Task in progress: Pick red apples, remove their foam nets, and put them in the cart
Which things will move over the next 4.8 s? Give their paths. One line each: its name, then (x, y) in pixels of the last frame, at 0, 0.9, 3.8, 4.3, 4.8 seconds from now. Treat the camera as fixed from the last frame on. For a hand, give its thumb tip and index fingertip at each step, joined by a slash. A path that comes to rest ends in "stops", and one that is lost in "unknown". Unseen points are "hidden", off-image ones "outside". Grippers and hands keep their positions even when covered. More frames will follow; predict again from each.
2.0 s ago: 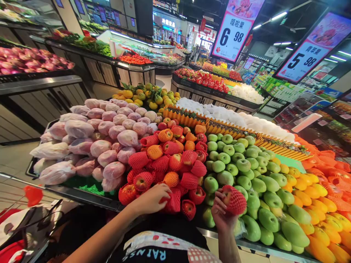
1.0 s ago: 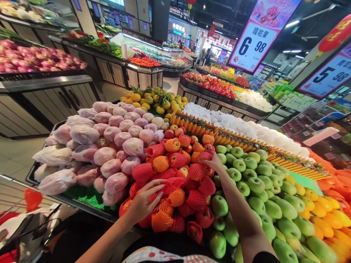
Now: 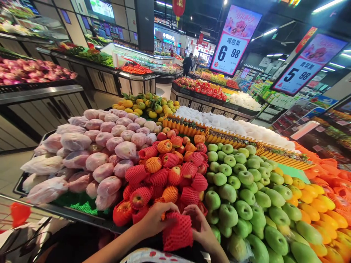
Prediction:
red foam net: (178, 232) (182, 216) hidden (188, 236) (186, 240)
red apple: hidden hidden (192, 200) (184, 204) hidden
left hand: (174, 217)/(177, 218) (172, 221)/(169, 217) (191, 204)/(196, 191) (180, 202)/(186, 199) unknown
right hand: (184, 233)/(184, 214) (181, 227)/(181, 208) unknown

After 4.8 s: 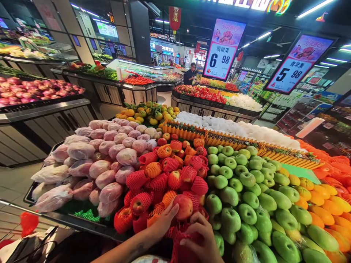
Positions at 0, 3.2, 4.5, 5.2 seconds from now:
red foam net: (184, 245) (184, 222) (185, 223) (190, 229)
red apple: hidden (185, 222) (185, 223) (190, 229)
right hand: (180, 242)/(185, 237) (189, 242)/(189, 227) (193, 231)/(191, 215) (190, 250)/(192, 214)

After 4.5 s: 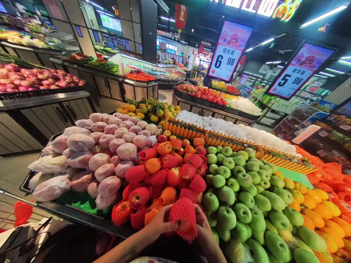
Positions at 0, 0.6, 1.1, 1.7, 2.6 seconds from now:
red foam net: (183, 218) (189, 224) (188, 222) (182, 188) (179, 160)
red apple: (183, 218) (189, 224) (188, 227) (182, 189) (179, 160)
left hand: (176, 225)/(182, 207) (185, 216)/(179, 217) (181, 211)/(180, 210) (183, 199)/(183, 178) (160, 220)/(165, 213)
right hand: (191, 225)/(189, 211) (187, 244)/(191, 210) (189, 241)/(194, 207) (205, 214)/(195, 204) (194, 216)/(187, 207)

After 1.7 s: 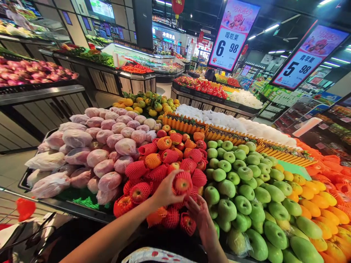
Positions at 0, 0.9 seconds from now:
red foam net: (183, 183) (179, 155)
red apple: (183, 184) (179, 155)
left hand: (184, 194)/(183, 173) (161, 214)/(166, 207)
right hand: (206, 208)/(196, 198) (195, 210)/(188, 201)

